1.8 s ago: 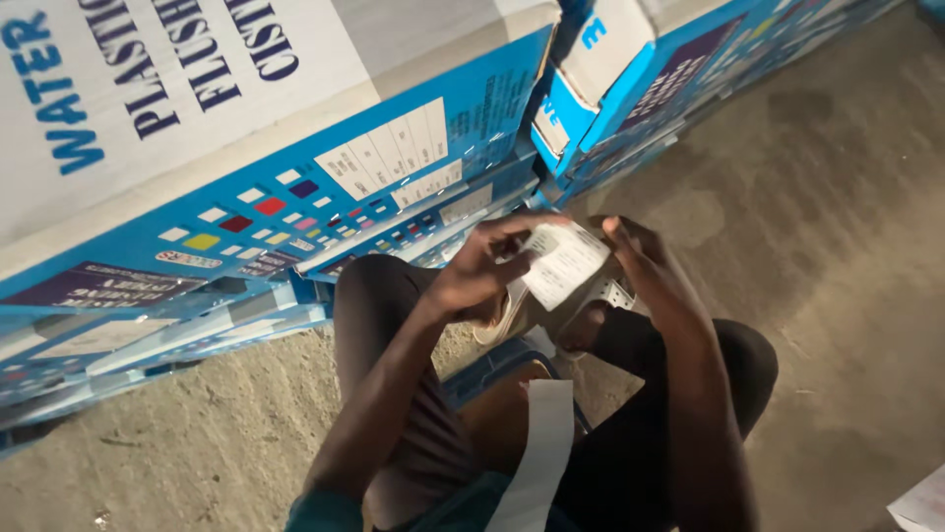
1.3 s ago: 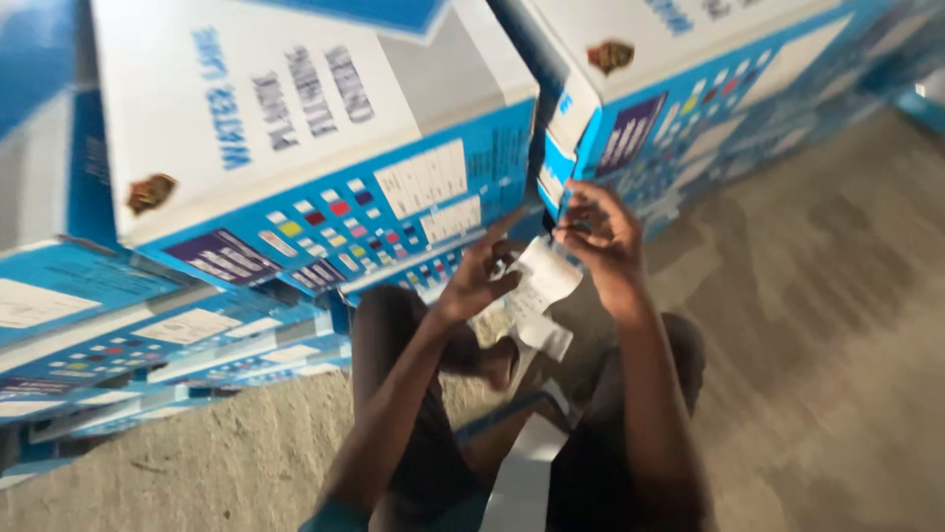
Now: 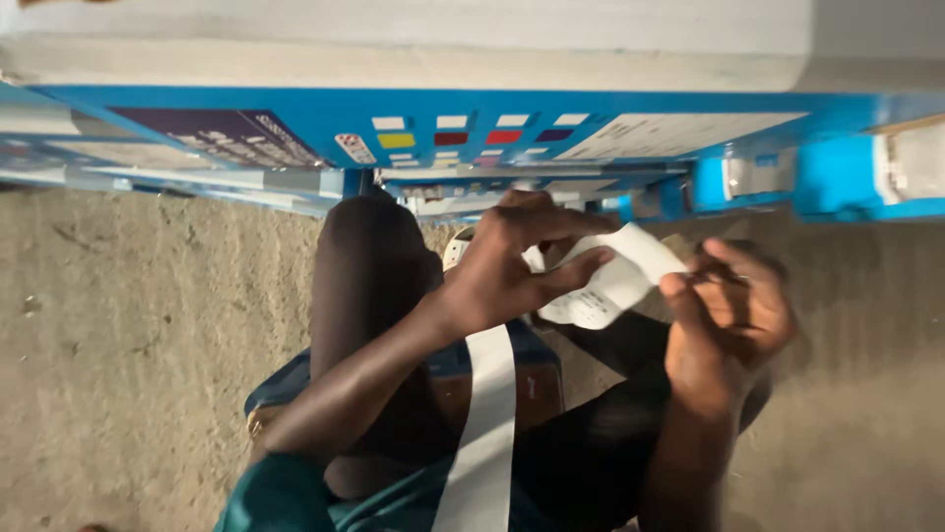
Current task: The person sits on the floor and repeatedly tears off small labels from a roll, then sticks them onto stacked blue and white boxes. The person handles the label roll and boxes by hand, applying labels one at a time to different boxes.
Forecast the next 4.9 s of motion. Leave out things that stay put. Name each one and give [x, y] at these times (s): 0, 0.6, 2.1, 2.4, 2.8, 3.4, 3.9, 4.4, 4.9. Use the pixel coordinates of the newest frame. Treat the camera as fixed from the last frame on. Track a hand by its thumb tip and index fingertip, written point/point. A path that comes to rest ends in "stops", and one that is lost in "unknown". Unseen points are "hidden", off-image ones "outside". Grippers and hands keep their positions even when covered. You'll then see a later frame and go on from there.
white label roll: [608, 270] [622, 226] [615, 206] [609, 210] [601, 217] [589, 203] [573, 216] [565, 218] [573, 212]
left hand: [604, 268]/[611, 230] [610, 259]/[601, 244] [584, 246]/[591, 252] [583, 247]/[597, 253] [582, 250]/[600, 250] [584, 250]/[591, 234] [573, 251]/[586, 225] [568, 249]/[562, 203] [537, 223]/[525, 151]
right hand: [666, 279]/[714, 247] [711, 277]/[716, 277] [620, 265]/[629, 240] [599, 265]/[620, 238] [597, 269]/[613, 242] [586, 268]/[608, 241] [591, 261]/[609, 241] [595, 265]/[615, 222] [690, 255]/[687, 256]

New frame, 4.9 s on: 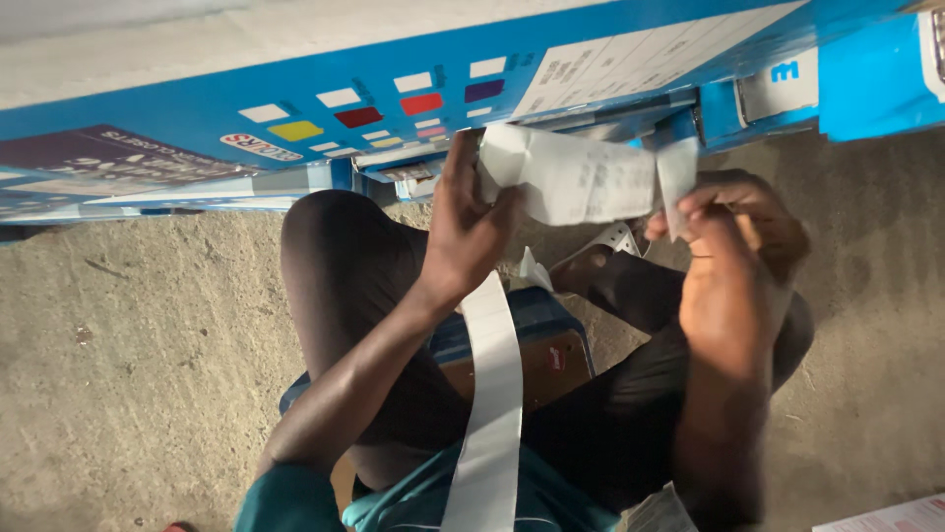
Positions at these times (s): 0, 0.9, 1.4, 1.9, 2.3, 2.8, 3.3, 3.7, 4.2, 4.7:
white label roll: [558, 174] [562, 183] [547, 181] [550, 198] [563, 199] [564, 224] [549, 225] [544, 218] [549, 208] [533, 195]
small white printed label: [676, 183] [654, 165] [617, 198] [614, 231] [608, 215] [672, 160] [645, 100] [659, 103] hidden hidden
left hand: [520, 193]/[496, 114] [533, 224]/[562, 197] [574, 238]/[568, 202] [565, 252]/[566, 220] [566, 226]/[593, 197] [556, 237]/[568, 172] [549, 246]/[557, 187] [546, 239]/[562, 184] [540, 247]/[532, 205] [544, 231]/[533, 130]
right hand: [696, 205]/[691, 207] [704, 218]/[688, 218] [690, 219]/[654, 217] [608, 237]/[637, 173] [628, 228]/[629, 218] [679, 191]/[689, 165] [670, 111]/[664, 90] [686, 117]/[675, 86] [719, 128]/[706, 116] [602, 184]/[632, 167]

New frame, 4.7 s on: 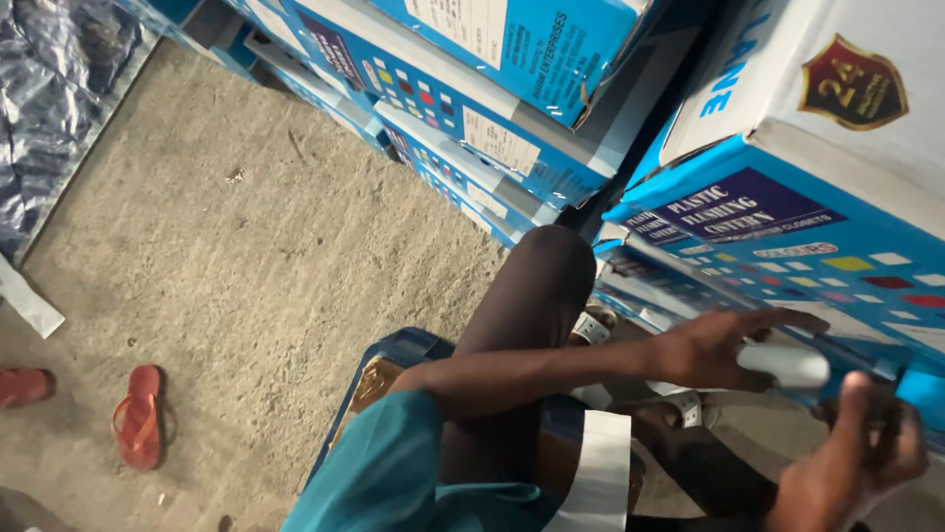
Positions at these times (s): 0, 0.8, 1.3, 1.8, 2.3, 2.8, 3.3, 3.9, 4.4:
white label roll: [783, 365] [841, 454] [807, 458] [811, 429] [813, 399] [817, 405] [758, 395] [797, 410] [799, 408]
small white printed label: hidden hidden hidden hidden hidden hidden [941, 489] [856, 425] [855, 439]
left hand: [769, 395]/[825, 326] [788, 456]/[833, 382] [799, 448]/[788, 437] [793, 417]/[786, 413] [784, 439]/[784, 436] [798, 444]/[803, 437] [743, 397]/[730, 379] [777, 405]/[756, 405] [782, 427]/[787, 414]
right hand: [845, 397]/[874, 401] [880, 502]/[884, 495] [803, 469]/[836, 465] [780, 457]/[797, 450] [770, 451]/[814, 445] [800, 467]/[800, 454] [887, 512]/[876, 505] [767, 445]/[790, 443] [790, 446]/[798, 440]

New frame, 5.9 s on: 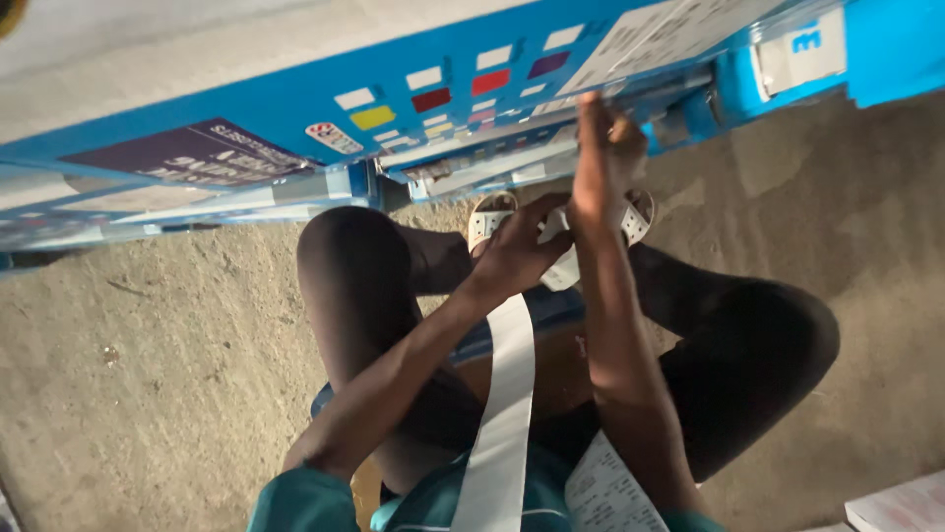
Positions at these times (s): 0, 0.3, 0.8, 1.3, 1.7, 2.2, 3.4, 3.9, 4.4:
white label roll: [560, 254] [574, 228] [583, 204] [618, 218] [605, 193] [591, 192] [570, 191] [590, 188] [577, 225]
small white printed label: [579, 100] [598, 93] stops
small white printed label: hidden hidden hidden hidden hidden hidden [690, 207] [571, 209] [620, 223]
left hand: [569, 242]/[565, 196] [574, 220]/[578, 180] [558, 189]/[553, 148] [597, 225]/[570, 143] [603, 231]/[582, 161] [595, 233]/[578, 170] [559, 217]/[564, 212] [575, 207]/[583, 195] [557, 202]/[580, 214]
right hand: [590, 96]/[591, 136] [637, 147]/[639, 177] [614, 239]/[632, 210] [646, 243]/[662, 198] [626, 238]/[623, 226] [610, 239]/[597, 231] [709, 225]/[702, 227] [579, 257]/[599, 233] [620, 243]/[624, 235]

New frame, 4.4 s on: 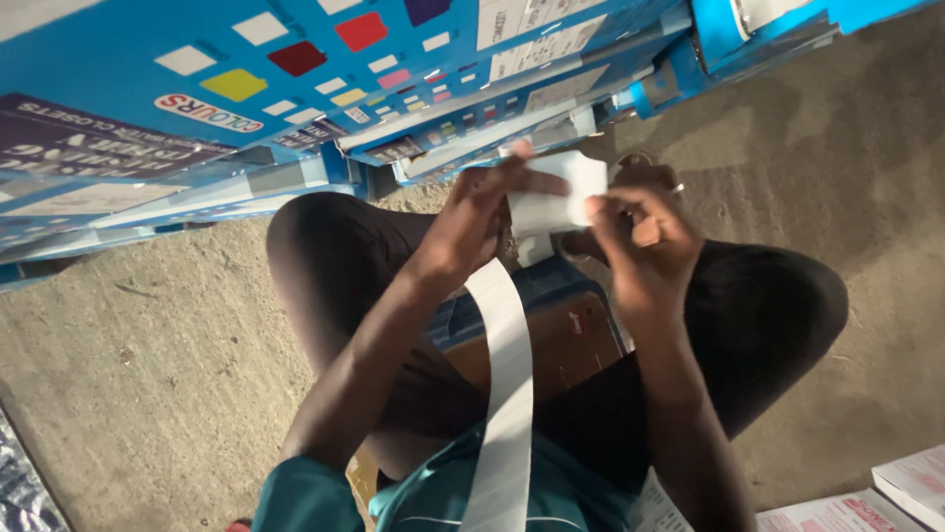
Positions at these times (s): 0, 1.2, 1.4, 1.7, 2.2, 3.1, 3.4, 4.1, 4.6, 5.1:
white label roll: [546, 195] [531, 260] [526, 255] [526, 256] [525, 254] [580, 171] [607, 184] [606, 149] [606, 148] [602, 141]
small white printed label: [586, 189] [572, 109] [574, 101] [571, 101] [569, 98] [584, 88] [584, 88] [584, 88] [584, 88] hidden
left hand: [520, 172]/[551, 183] [542, 302]/[531, 301] [506, 269]/[500, 284] [469, 281]/[474, 288] [533, 303]/[526, 292] [568, 150]/[564, 109] [610, 185]/[597, 126] [599, 198]/[596, 135] [604, 204]/[602, 138] [605, 197]/[590, 123]
right hand: [590, 210]/[595, 202] [583, 105]/[578, 91] [585, 104]/[578, 89] [585, 98]/[576, 85] [574, 88]/[565, 118] [625, 204]/[626, 191] [673, 188]/[682, 185] [613, 212]/[624, 169] [629, 207]/[620, 178] [618, 198]/[616, 188]

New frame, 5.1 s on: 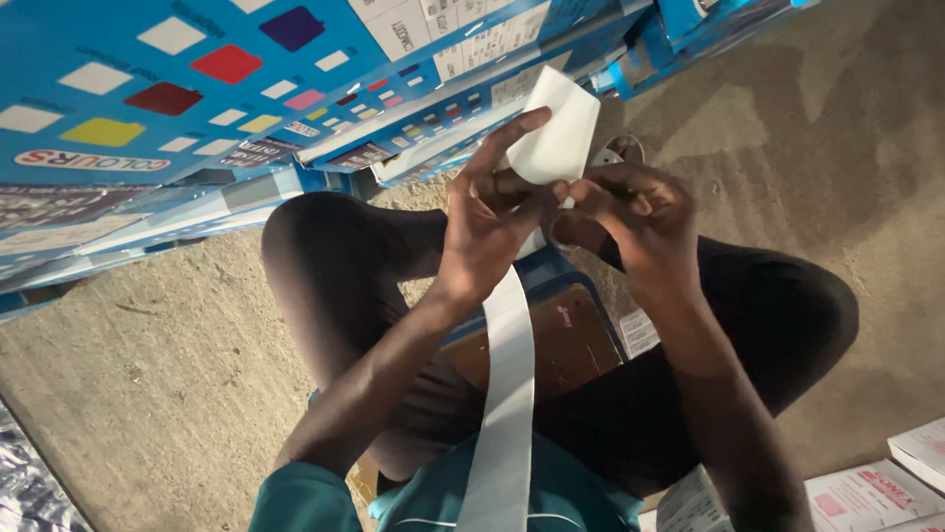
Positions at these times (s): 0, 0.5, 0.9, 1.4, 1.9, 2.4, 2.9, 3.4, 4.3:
white label roll: [555, 133] [549, 130] [529, 140] [541, 139] [539, 129] [539, 133] [525, 143] [550, 265] [518, 238]
small white printed label: hidden hidden hidden hidden [619, 171] [557, 183] [589, 150] [567, 132] [543, 120]
left hand: [563, 193]/[541, 115] [559, 193]/[540, 118] [533, 176]/[494, 92] [536, 180]/[493, 95] [551, 191]/[557, 173] [541, 179]/[545, 183] [546, 182]/[544, 154] [552, 323]/[546, 310] [539, 301]/[525, 292]
right hand: [576, 193]/[576, 182] [592, 189]/[580, 185] [636, 173]/[628, 181] [598, 203]/[596, 194] [633, 186]/[641, 183] [578, 214]/[595, 158] [604, 171]/[605, 167] [584, 134]/[579, 136] [551, 116]/[548, 110]

